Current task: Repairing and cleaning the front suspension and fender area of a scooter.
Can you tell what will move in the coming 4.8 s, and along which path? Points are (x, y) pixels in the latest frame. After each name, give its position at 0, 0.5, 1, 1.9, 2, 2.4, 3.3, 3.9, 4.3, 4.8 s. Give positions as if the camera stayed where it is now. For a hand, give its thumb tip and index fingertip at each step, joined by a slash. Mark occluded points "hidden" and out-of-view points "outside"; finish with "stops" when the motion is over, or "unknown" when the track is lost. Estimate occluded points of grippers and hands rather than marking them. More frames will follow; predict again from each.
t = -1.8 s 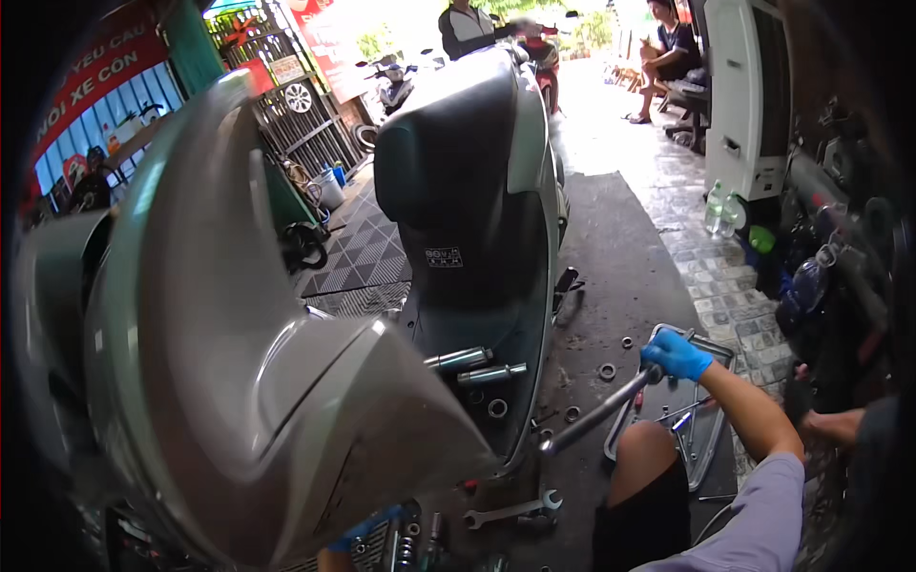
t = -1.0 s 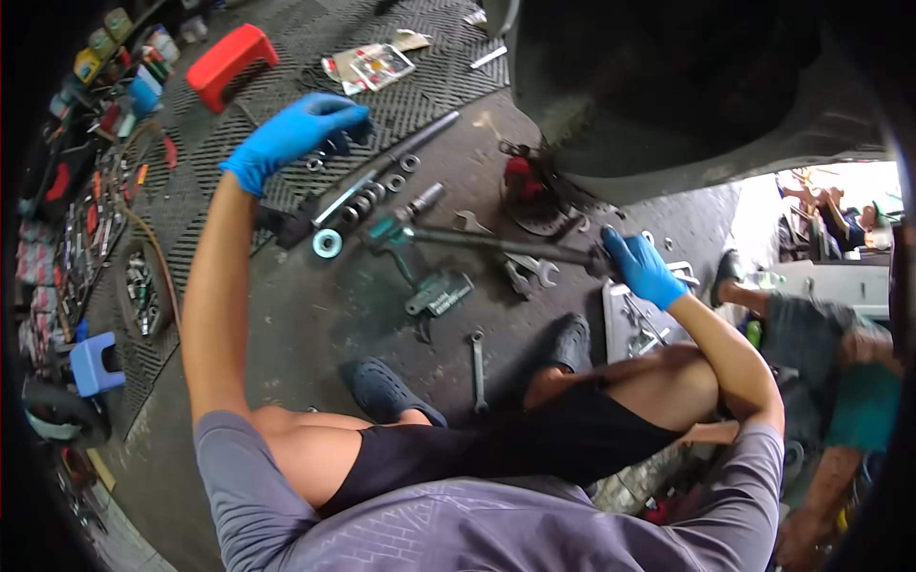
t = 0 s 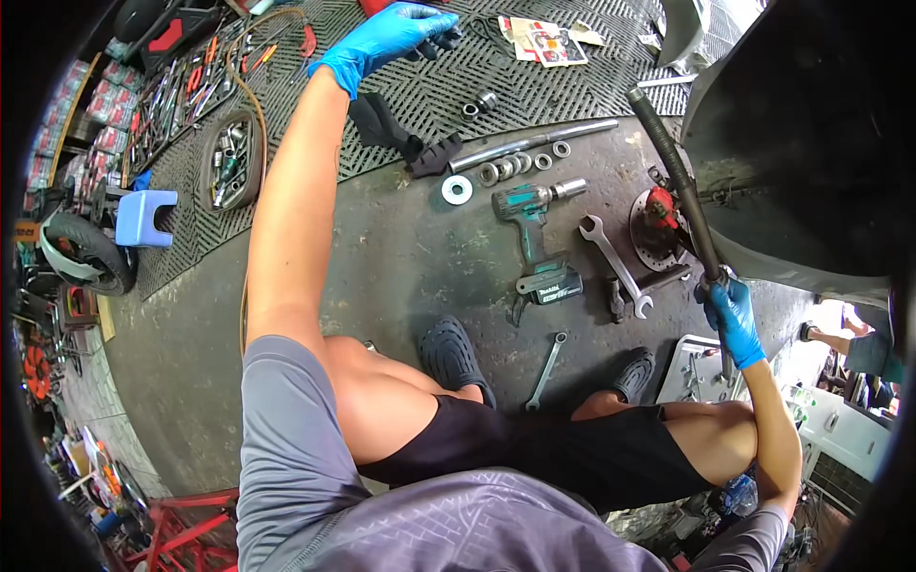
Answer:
long threaded steel rod tool: (690, 214) (678, 258) (646, 295) (649, 272) (644, 274) (620, 284) (516, 303) (518, 306) (521, 295) (536, 299)
large flat steel washer: (457, 189) (457, 189) (457, 189) (457, 189) (457, 189) (457, 189) (463, 189) (491, 209) (510, 222) (528, 226)
left hand: (455, 26)/(456, 35) (506, 73)/(492, 70) (644, 235)/(645, 212) (465, 121)/(456, 112) (438, 114)/(431, 107) (472, 137)/(467, 133) (465, 191)/(464, 182) (493, 199)/(494, 194) (507, 166)/(494, 153) (505, 175)/(504, 171)
right hand: (716, 280)/(703, 301) (701, 331)/(702, 336) (680, 350)/(687, 348) (681, 323)/(683, 341) (678, 327)/(685, 347) (656, 334)/(669, 350) (518, 329)/(515, 351) (516, 321)/(513, 339) (520, 322)/(513, 341) (533, 329)/(523, 348)

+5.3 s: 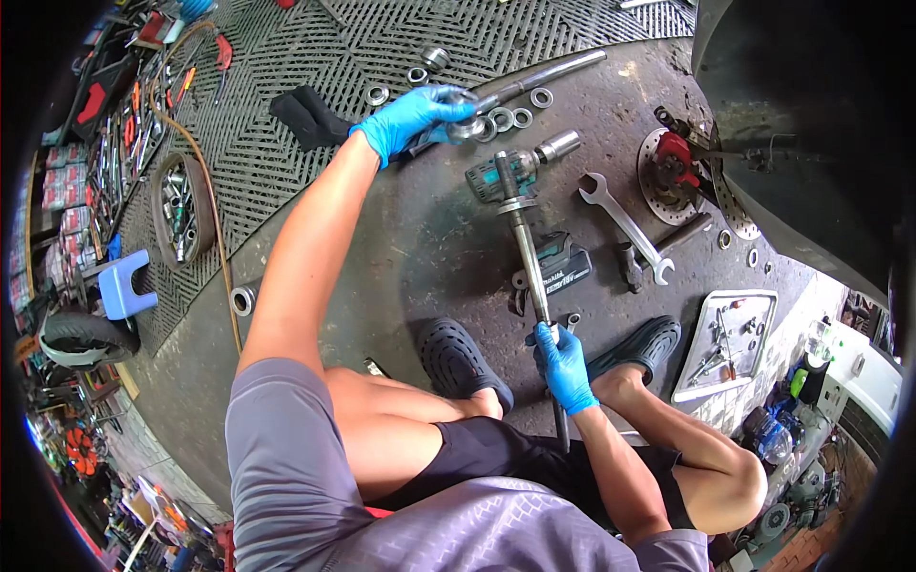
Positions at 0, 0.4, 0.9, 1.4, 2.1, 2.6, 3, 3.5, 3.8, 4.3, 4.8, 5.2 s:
long threaded steel rod tool: (537, 286) (543, 274) (552, 266) (561, 267) (552, 264) (584, 266) (594, 265) (571, 272) (559, 273) (565, 271) (578, 275) (603, 266)
large flat steel washer: (517, 206) (519, 192) (541, 184) (556, 187) (542, 189) (588, 219) (597, 227) (572, 233) (555, 233) (561, 228) (580, 227) (608, 227)
pair of steel spacer rings: (464, 120) (505, 126) (530, 118) (543, 121) (539, 159) (587, 203) (598, 207) (571, 213) (552, 214) (558, 211) (579, 213) (609, 212)
pair of steel bearing rings: (495, 123) (495, 123) (495, 123) (495, 123) (495, 123) (495, 123) (495, 126) (495, 129) (515, 116) (545, 114) (576, 182) (612, 179)
left hand: (476, 116)/(482, 112) (510, 110)/(516, 118) (523, 97)/(539, 112) (539, 102)/(548, 110) (531, 81)/(560, 105) (570, 155)/(577, 169) (493, 128)/(514, 111) (488, 128)/(505, 118) (518, 120)/(525, 107) (559, 121)/(561, 101) (579, 140)/(578, 127) (518, 121)/(522, 109)
right hand: (539, 325)/(530, 343) (545, 318)/(536, 333) (551, 315)/(539, 329) (557, 315)/(547, 330) (550, 315)/(542, 329) (568, 307)/(562, 318) (570, 309)/(573, 317) (554, 315)/(558, 323) (546, 316)/(550, 325) (551, 313)/(551, 322) (561, 310)/(560, 321) (580, 306)/(577, 318)

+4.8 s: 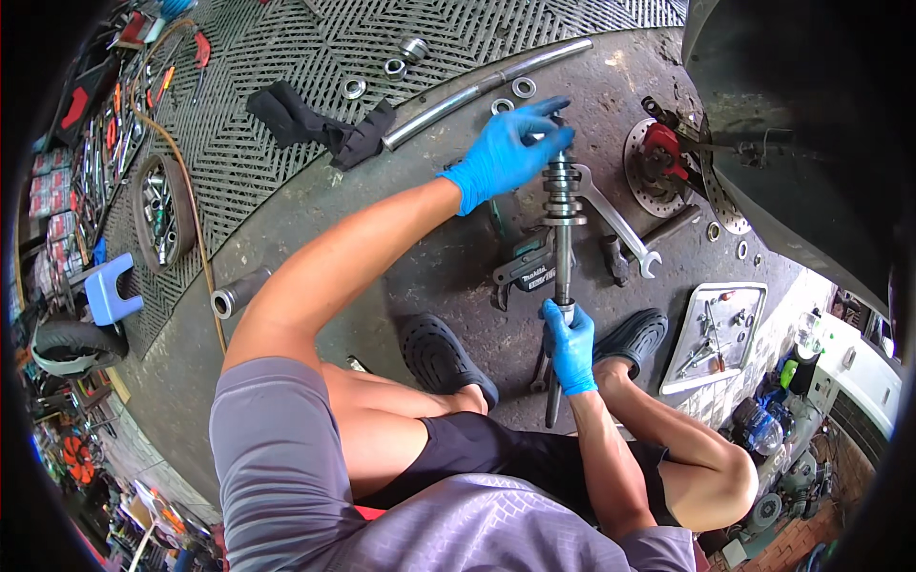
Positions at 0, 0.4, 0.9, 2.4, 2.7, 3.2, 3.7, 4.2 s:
long threaded steel rod tool: (563, 269) (589, 260) (587, 260) (588, 272) (613, 251) (688, 315) (554, 317) (566, 331)
large flat steel washer: (564, 220) (593, 221) (590, 225) (589, 258) (589, 310) (570, 315) (494, 268) (508, 274)
pair of steel spacer rings: (563, 206) (594, 207) (589, 211) (593, 232) (597, 288) hidden hidden hidden
pair of steel bearing rings: (560, 173) (597, 170) (587, 173) (590, 192) (603, 268) hidden hidden hidden
small steel spacer ring: (502, 107) (506, 107) hidden (572, 164) (607, 239) hidden hidden hidden
small steel spacer ring: (524, 87) (524, 87) hidden (575, 142) (616, 224) hidden hidden hidden
left hand: (563, 130)/(562, 116) (501, 110)/(504, 98) (532, 92)/(531, 88) (583, 144)/(563, 150) (648, 235)/(641, 216) (368, 18)/(359, 20) (377, 81)/(375, 74) (442, 31)/(441, 28)
right hand: (545, 305)/(544, 316) (565, 301)/(562, 313) (566, 303)/(562, 313) (547, 313)/(559, 320) (548, 298)/(562, 294) (522, 325)/(531, 312) (451, 274)/(455, 255) (463, 279)/(468, 260)

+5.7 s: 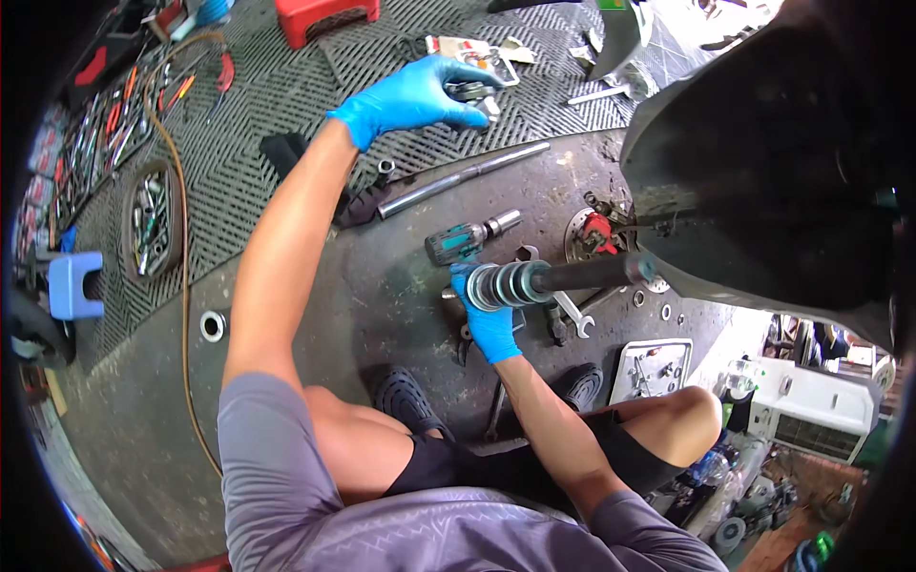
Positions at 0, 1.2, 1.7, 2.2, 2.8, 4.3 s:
long threaded steel rod tool: (551, 279) hidden (546, 264) (561, 284) (606, 233) (628, 312)
large flat steel washer: (482, 287) hidden (482, 281) (493, 289) (607, 303) (658, 350)
large steel hex nut: (386, 167) (386, 167) (386, 167) (417, 137) (454, 103) (657, 276)
stepped steel bushing: (478, 99) hidden (567, 260) (585, 282) (601, 152) (609, 277)
tapered steel ring: (464, 92) hidden (551, 265) (566, 284) (601, 174) (622, 292)
left hand: (481, 122)/(502, 91) (604, 298)/(673, 261) (421, 56)/(428, 40) (394, 171)/(390, 163) (475, 82)/(471, 100) (598, 259)/(594, 246)
right hand: (455, 280)/(459, 270) (451, 284)/(457, 266) (455, 279)/(459, 270) (459, 287)/(465, 282) (574, 303)/(585, 303) (643, 361)/(649, 351)

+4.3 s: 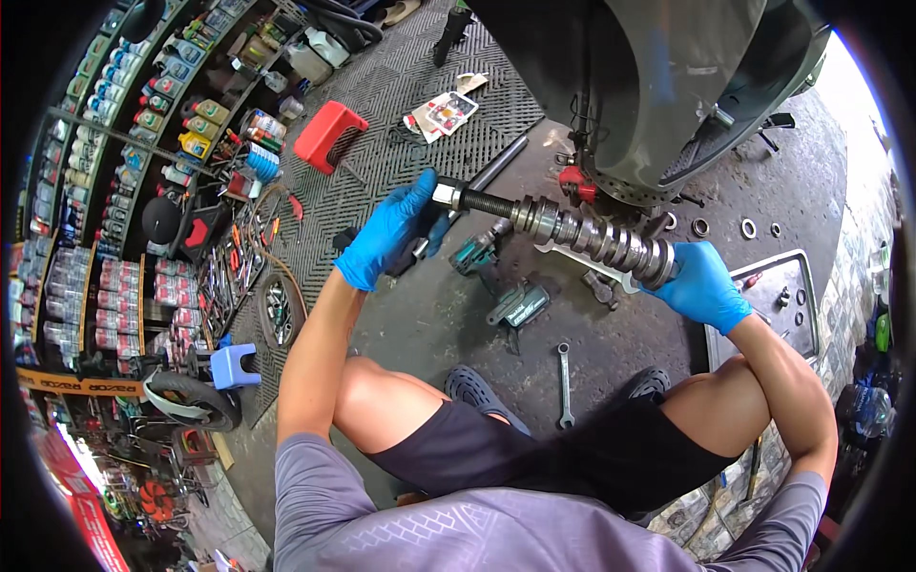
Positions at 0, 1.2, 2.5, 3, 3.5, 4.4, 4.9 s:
long threaded steel rod tool: (594, 239) (589, 256) (591, 257) (547, 237) (563, 263) (606, 256) (602, 241)
large flat steel washer: (664, 265) (658, 267) (653, 270) (627, 276) (571, 299) hidden hidden
large steel hex nut: (448, 194) (445, 235) (453, 226) (408, 174) (553, 228) (601, 221) (622, 222)
stepped steel bushing: (532, 216) (530, 245) (520, 241) (500, 212) hidden hidden hidden
tapered steel ring: (548, 222) (545, 247) (538, 243) (523, 223) hidden hidden hidden
left hand: (425, 211)/(451, 202) (439, 217)/(456, 205) (440, 217)/(455, 206) (446, 175)/(471, 166) (581, 249)/(586, 253) (614, 273)/(629, 242) (616, 258)/(629, 237)
right hand: (644, 285)/(657, 271) (645, 287)/(664, 274) (644, 290)/(654, 273) (598, 301)/(602, 283) (566, 313)/(559, 285) (596, 78)/(492, 111) (735, 117)/(633, 146)

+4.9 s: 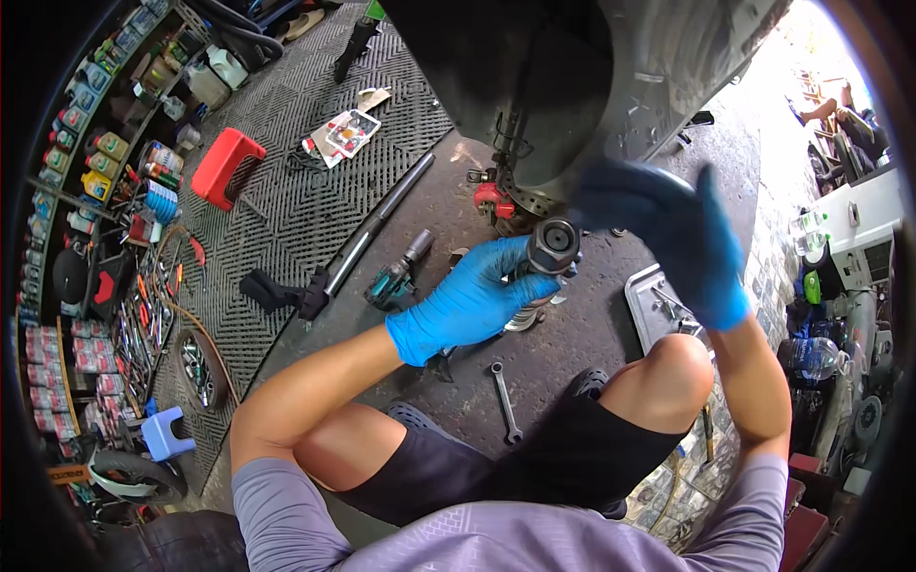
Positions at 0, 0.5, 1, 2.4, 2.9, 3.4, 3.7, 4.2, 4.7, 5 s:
long threaded steel rod tool: (541, 272) (537, 278) (561, 292) (565, 303) (547, 283) (563, 301) (553, 290) (544, 283) (567, 293) (570, 306)
large steel hex nut: (554, 245) (548, 256) (582, 288) (591, 293) (558, 267) (564, 296) (591, 272) (534, 272) (559, 285) (563, 299)
stepped steel bushing: hidden hidden hidden (561, 305) (544, 286) (556, 303) (547, 294) (538, 287) (560, 296) (563, 308)
left hand: (559, 289)/(569, 264) (549, 301)/(563, 264) (570, 320)/(581, 280) (580, 341)/(585, 286) (564, 329)/(563, 263) (566, 337)/(571, 290) (560, 330)/(564, 285) (552, 320)/(557, 275) (564, 330)/(570, 285) (562, 342)/(573, 295)
right hand: (709, 154)/(579, 174) (642, 192)/(501, 165) (574, 80)/(414, 154) (616, 84)/(463, 133) (759, 249)/(593, 197) (677, 165)/(505, 149) (775, 230)/(616, 187) (718, 238)/(537, 176) (568, 68)/(435, 102) (716, 278)/(573, 168)

